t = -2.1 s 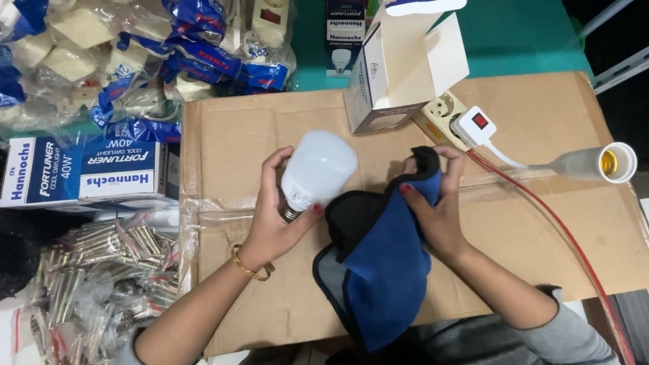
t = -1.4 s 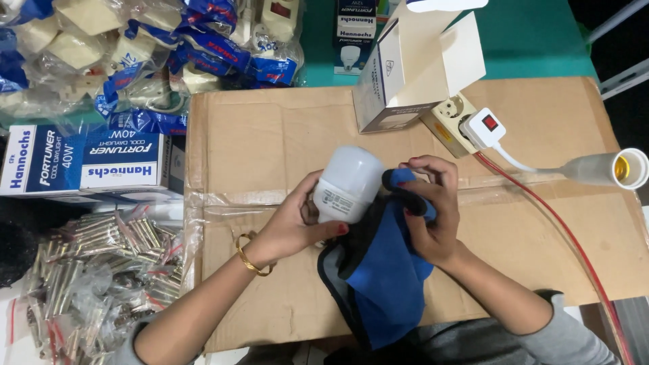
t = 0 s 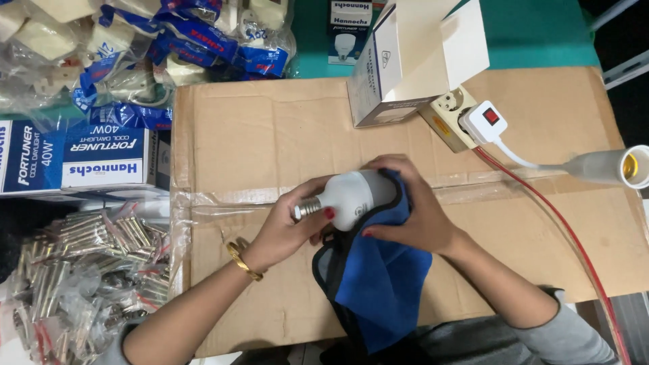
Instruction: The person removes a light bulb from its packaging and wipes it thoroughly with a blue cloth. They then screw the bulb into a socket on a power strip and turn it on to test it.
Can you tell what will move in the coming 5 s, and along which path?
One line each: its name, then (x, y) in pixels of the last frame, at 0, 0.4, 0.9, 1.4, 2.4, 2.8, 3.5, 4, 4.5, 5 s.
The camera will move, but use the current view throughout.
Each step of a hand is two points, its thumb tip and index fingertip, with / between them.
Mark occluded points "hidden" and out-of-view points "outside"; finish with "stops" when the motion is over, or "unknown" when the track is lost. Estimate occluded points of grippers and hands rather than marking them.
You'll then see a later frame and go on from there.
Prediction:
white LED light bulb: (351, 198) (344, 208) (341, 218) (344, 225) (342, 219) (341, 218) (342, 217) (332, 224) stops
blue cloth with black trim: (377, 269) (372, 277) stops
left hand: (333, 214)/(337, 182) (343, 223)/(334, 166) (344, 232)/(338, 175) (344, 249)/(346, 196) (348, 226)/(332, 195) (329, 209)/(340, 189) (328, 215)/(340, 191) (331, 211)/(336, 195) (328, 211)/(337, 197) (342, 225)/(331, 197)
right hand: (359, 233)/(372, 166) (338, 250)/(351, 187) (362, 205)/(344, 193) (361, 243)/(355, 211) (344, 258)/(360, 203) (364, 227)/(347, 189) (342, 253)/(344, 194) (357, 230)/(342, 199) (363, 219)/(348, 199) (346, 254)/(345, 202)

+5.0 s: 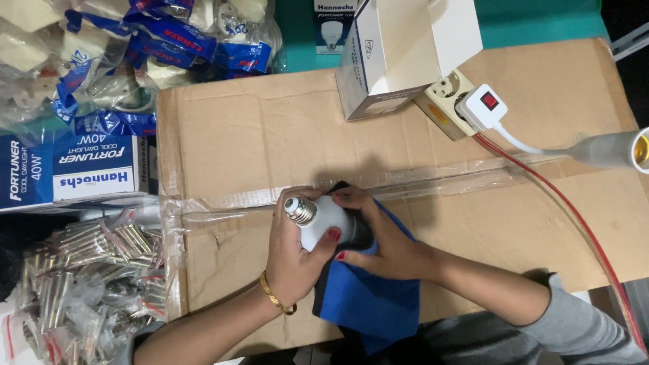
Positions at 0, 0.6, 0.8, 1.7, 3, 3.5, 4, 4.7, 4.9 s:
left hand: (333, 225)/(321, 196) (319, 220)/(326, 201) (312, 218)/(318, 199) (329, 219)/(328, 198) (338, 231)/(340, 209) (354, 255)/(337, 213) (341, 220)/(339, 200) (334, 225)/(339, 201) (335, 216)/(339, 201)
right hand: (340, 254)/(336, 201) (343, 253)/(338, 205) (350, 233)/(336, 211) (324, 257)/(330, 186) (332, 273)/(331, 200) (323, 276)/(323, 199) (336, 262)/(340, 200) (335, 266)/(345, 204) (333, 262)/(347, 204)

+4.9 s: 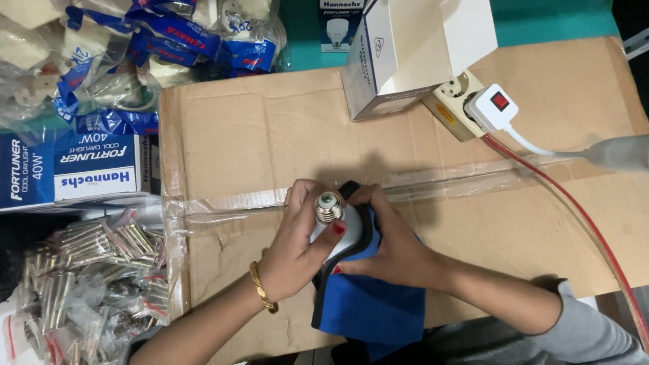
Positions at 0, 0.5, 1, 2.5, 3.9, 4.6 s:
white LED light bulb: (338, 225) (340, 230) (343, 241) (350, 247) (344, 246) (351, 241)
blue cloth with black trim: (370, 292) (372, 293) (376, 296) (379, 299) (380, 302) (376, 294)
left hand: (340, 219)/(344, 204) (346, 244)/(351, 223) (330, 238)/(356, 213) (347, 269)/(363, 233) (365, 280)/(354, 228) (332, 241)/(360, 226)
right hand: (338, 266)/(351, 207) (336, 277)/(344, 205) (348, 280)/(341, 208) (344, 279)/(343, 224) (347, 285)/(354, 231) (344, 275)/(348, 219)

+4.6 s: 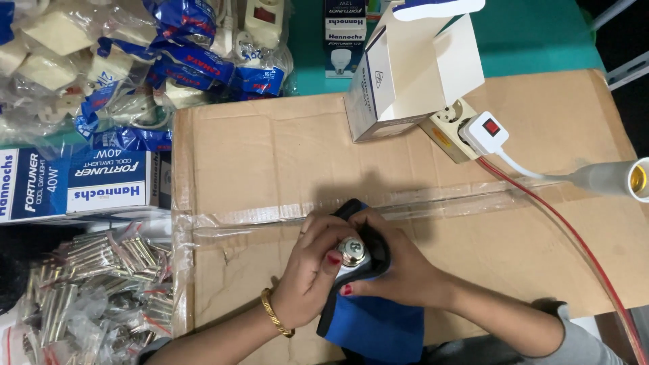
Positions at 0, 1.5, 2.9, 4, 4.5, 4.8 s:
white LED light bulb: (350, 257) (343, 257) (345, 252) stops
left hand: (332, 255)/(358, 242) (337, 264)/(347, 241) (344, 253)/(351, 233) (345, 252)/(351, 213) (342, 239)/(355, 226) (324, 229)/(357, 224)
right hand: (342, 290)/(347, 235) (348, 282)/(346, 231) (355, 279)/(361, 241) (339, 283)/(341, 228) (342, 276)/(337, 224) (342, 275)/(342, 224)

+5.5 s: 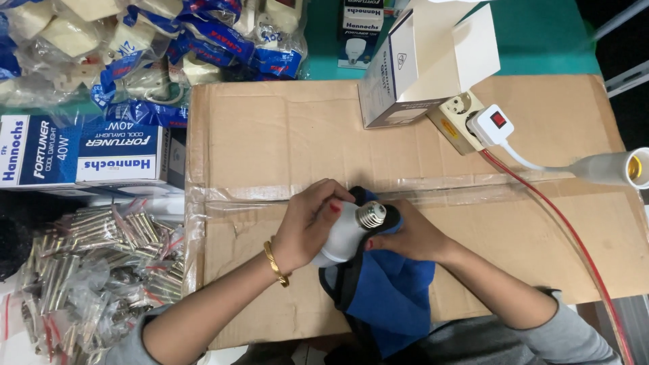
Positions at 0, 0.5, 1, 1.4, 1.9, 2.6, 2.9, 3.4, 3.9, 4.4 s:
white LED light bulb: (343, 232) (344, 225) (361, 205) (357, 211) (342, 198) (346, 237) (357, 230) (344, 241) (328, 229) (173, 179)
blue cloth with black trim: (380, 282) (380, 279) (376, 269) (377, 272) (376, 265) (380, 276) (387, 266) (392, 281) (431, 250) (330, 217)
left hand: (337, 195)/(351, 202) (330, 196)/(351, 193) (362, 237)/(364, 183) (357, 233)/(361, 184) (331, 204)/(331, 173) (332, 215)/(350, 211) (368, 259)/(367, 216) (335, 215)/(361, 210) (304, 198)/(344, 196) (117, 211)/(162, 147)
right hand: (359, 247)/(356, 225) (352, 226)/(348, 196) (383, 192)/(377, 183) (367, 193)/(364, 186) (369, 190)/(365, 187) (396, 234)/(383, 212) (393, 195)/(418, 214) (433, 248)/(405, 210) (574, 219)/(509, 192) (288, 117)/(306, 114)

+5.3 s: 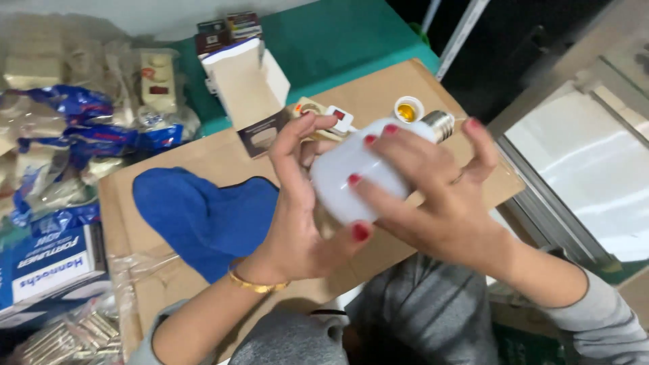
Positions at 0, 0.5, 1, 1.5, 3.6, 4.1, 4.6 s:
white LED light bulb: (373, 170) (498, 64) (452, 74) (455, 77) (458, 91) stops
left hand: (366, 226)/(314, 122) (405, 157)/(386, 126) (382, 145)/(388, 142) (380, 147)/(389, 144) (385, 142)/(391, 141) stops
right hand: (362, 188)/(362, 184) (503, 89)/(542, 8) (448, 99)/(473, 32) (478, 100)/(449, 57) (477, 122)/(442, 59) (493, 118)/(435, 62) (475, 112)/(444, 39)

